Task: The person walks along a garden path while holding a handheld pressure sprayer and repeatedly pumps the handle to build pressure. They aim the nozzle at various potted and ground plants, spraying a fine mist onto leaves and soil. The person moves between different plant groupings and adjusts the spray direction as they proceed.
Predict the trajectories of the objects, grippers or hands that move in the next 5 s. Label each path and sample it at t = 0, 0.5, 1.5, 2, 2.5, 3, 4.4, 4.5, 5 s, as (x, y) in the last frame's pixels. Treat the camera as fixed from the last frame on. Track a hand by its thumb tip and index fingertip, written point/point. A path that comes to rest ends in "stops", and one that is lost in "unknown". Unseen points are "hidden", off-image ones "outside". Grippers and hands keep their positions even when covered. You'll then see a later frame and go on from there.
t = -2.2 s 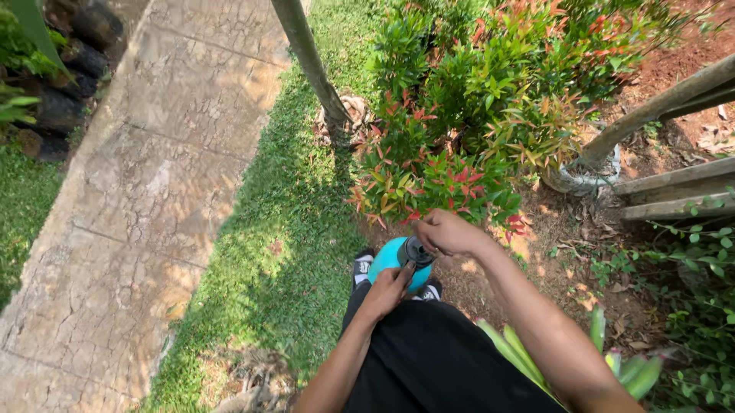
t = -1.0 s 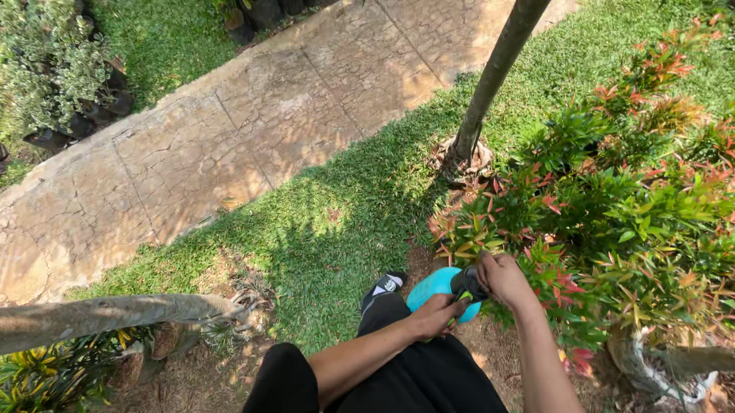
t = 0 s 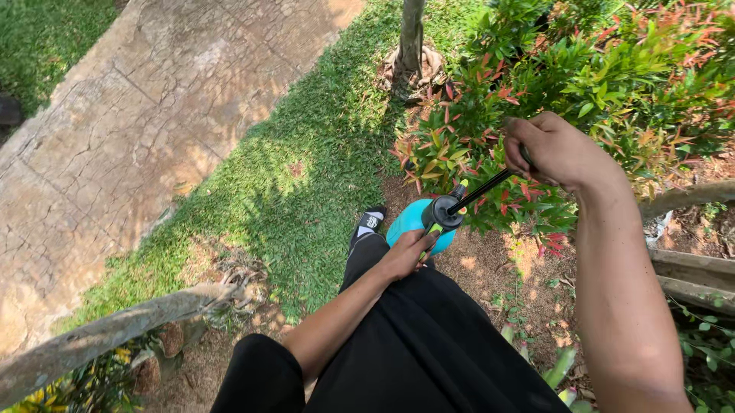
turquoise pressure sprayer with black and green top: (430, 221) (438, 231) (410, 204) (384, 195) (346, 186) (281, 157) (215, 28) (209, 23) outside
left hand: (437, 238)/(430, 255) (444, 240)/(441, 255) (407, 216)/(409, 232) (376, 216)/(379, 218) (318, 198)/(308, 206) (229, 80)/(235, 96) (145, 5)/(153, 19) (138, 8)/(146, 21) (113, 31)/(125, 43)
right hand: (511, 125)/(528, 170) (452, 189)/(458, 217) (459, 181)/(459, 179) (386, 222)/(377, 213) (332, 205)/(326, 199) (283, 162)/(267, 159) (210, 32)/(200, 36) (208, 27)/(197, 30) outside

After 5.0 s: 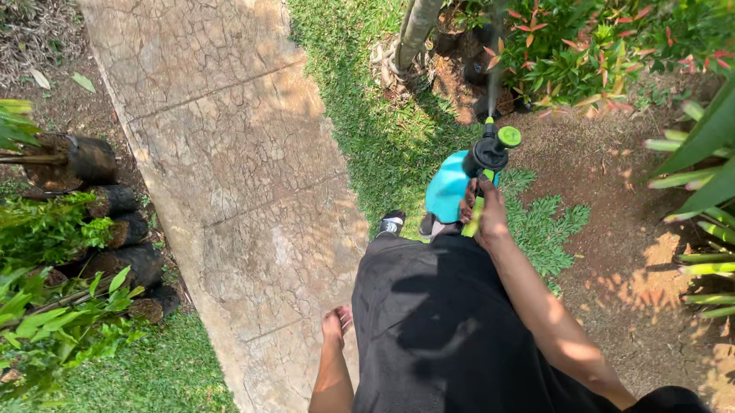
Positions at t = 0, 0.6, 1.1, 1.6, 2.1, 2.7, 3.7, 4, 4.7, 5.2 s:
turquoise pressure sprayer with black and green top: (469, 173) (380, 109) (316, 8) outside outside outside outside outside (308, 91) (354, 181)
left hand: (334, 306)/(344, 301) (275, 262)/(283, 255) (178, 202)/(191, 200) (144, 171)/(158, 177) outside (69, 57)/(86, 68) (94, 50)/(112, 64) (97, 10)/(112, 27) (188, 31)/(197, 44) (209, 130)/(216, 138)
right hand: (482, 179)/(474, 191) (394, 103)/(389, 116) (331, 2)/(324, 16) outside outside outside outside (281, 3)/(267, 8) (305, 100)/(288, 101) (342, 186)/(334, 188)

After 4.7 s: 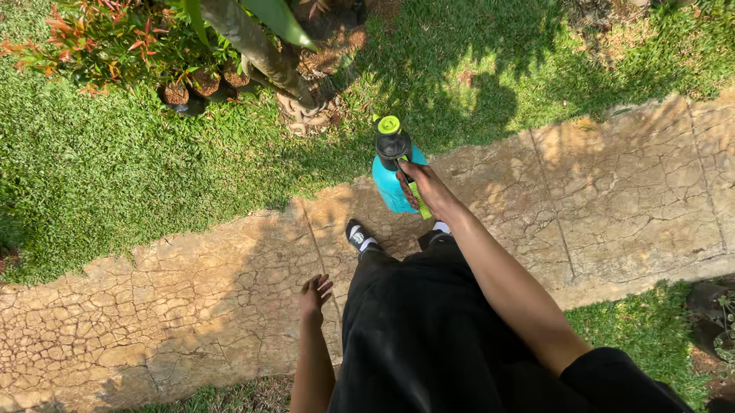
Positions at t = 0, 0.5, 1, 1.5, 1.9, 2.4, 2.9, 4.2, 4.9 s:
turquoise pressure sprayer with black and green top: (395, 162) (477, 125) (517, 57) outside outside outside outside outside outside
left hand: (314, 277)/(321, 273) (398, 269)/(402, 266) (415, 190)/(419, 193) (433, 54)/(434, 63) (488, 1)/outside (517, 8)/(522, 10) outside outside outside
right hand: (404, 165)/(402, 182) (483, 137)/(482, 146) (521, 79)/(518, 80) (547, 1)/(543, 8) outside outside outside outside outside

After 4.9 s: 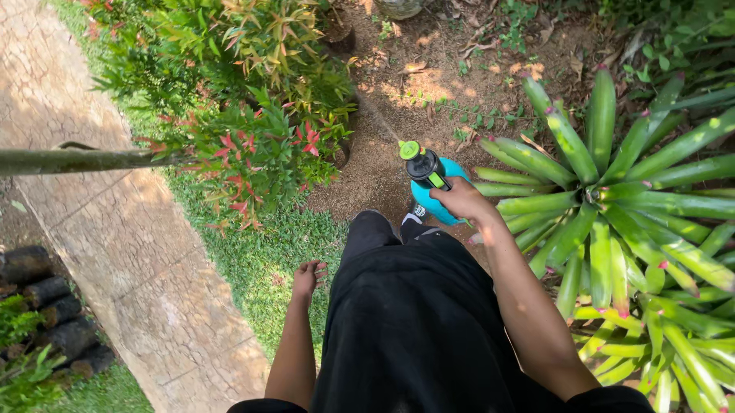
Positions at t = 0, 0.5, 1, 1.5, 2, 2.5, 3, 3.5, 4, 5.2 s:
turquoise pressure sprayer with black and green top: (433, 178) (420, 177) (398, 205) (353, 197) (325, 186) (345, 125) (350, 75) (310, 19) outside outside
left hand: (315, 259)/(321, 256) (327, 262)/(333, 258) (328, 311)/(336, 307) (341, 217)/(367, 221) (332, 192)/(345, 192) (361, 149)/(356, 135) (359, 75)/(367, 78) (317, 14)/(329, 24) outside outside
right hand: (431, 193)/(433, 193) (422, 192)/(428, 193) (403, 220)/(407, 220) (361, 214)/(360, 219) (345, 204)/(346, 188) (365, 150)/(364, 139) (376, 81)/(371, 82) (337, 24)/(334, 27) outside outside

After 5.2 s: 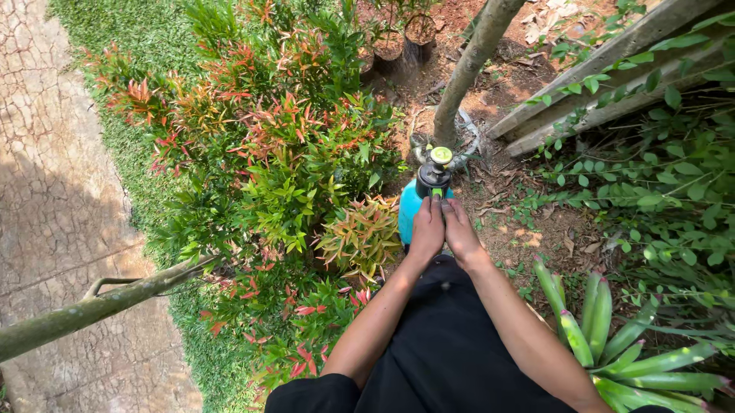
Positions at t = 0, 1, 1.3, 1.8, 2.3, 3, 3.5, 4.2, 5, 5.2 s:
turquoise pressure sprayer with black and green top: (426, 193) (425, 312) (425, 344) (423, 379) (424, 368) (420, 357) (411, 343) (455, 358) (458, 371) (459, 376)
left hand: (437, 198)/(439, 204) (431, 329)/(434, 329) (433, 365)/(433, 352) (430, 406)/(432, 394) (429, 394)/(431, 393) (425, 378)/(424, 372) (421, 373)/(419, 358) (454, 403)/(454, 386) (460, 404)/(458, 404) outside/(463, 405)
right hand: (446, 204)/(437, 202) (440, 331)/(436, 324) (440, 361)/(437, 354) (438, 406)/(435, 392) (438, 395)/(440, 376) (435, 369)/(422, 362) (432, 351)/(421, 345) (467, 373)/(460, 369) (472, 376)/(460, 375) (474, 383)/(463, 381)

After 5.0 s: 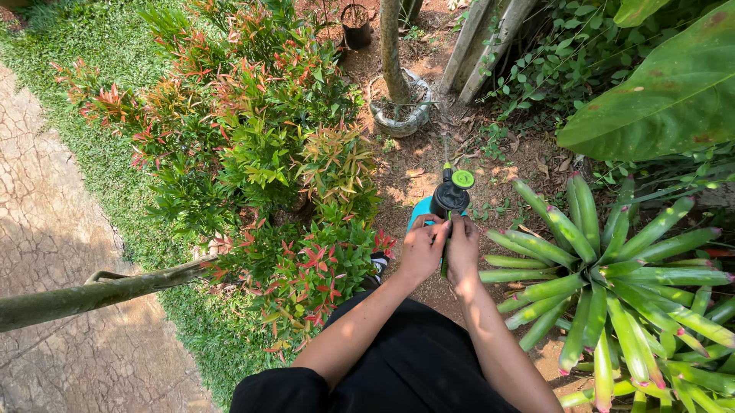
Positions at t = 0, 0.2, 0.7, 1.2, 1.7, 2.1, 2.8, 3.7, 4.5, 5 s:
turquoise pressure sprayer with black and green top: (441, 208) (442, 210) (451, 191) (444, 211) (435, 222) (428, 238) (423, 238) (434, 253) (433, 246) (421, 235)
left hand: (448, 226)/(448, 231) (449, 231)/(452, 229) (460, 227)/(458, 214) (452, 233)/(451, 225) (444, 241)/(443, 242) (436, 248)/(439, 255) (431, 246)/(434, 249) (443, 263)/(444, 266) (442, 255)/(443, 261) (430, 244)/(429, 249)
right hand: (457, 215)/(447, 221) (460, 217)/(451, 223) (473, 210)/(469, 203) (462, 225)/(455, 224) (449, 231)/(444, 236) (442, 241)/(435, 243) (438, 239)/(432, 242) (449, 253)/(440, 259) (446, 247)/(440, 255) (438, 236)/(432, 244)

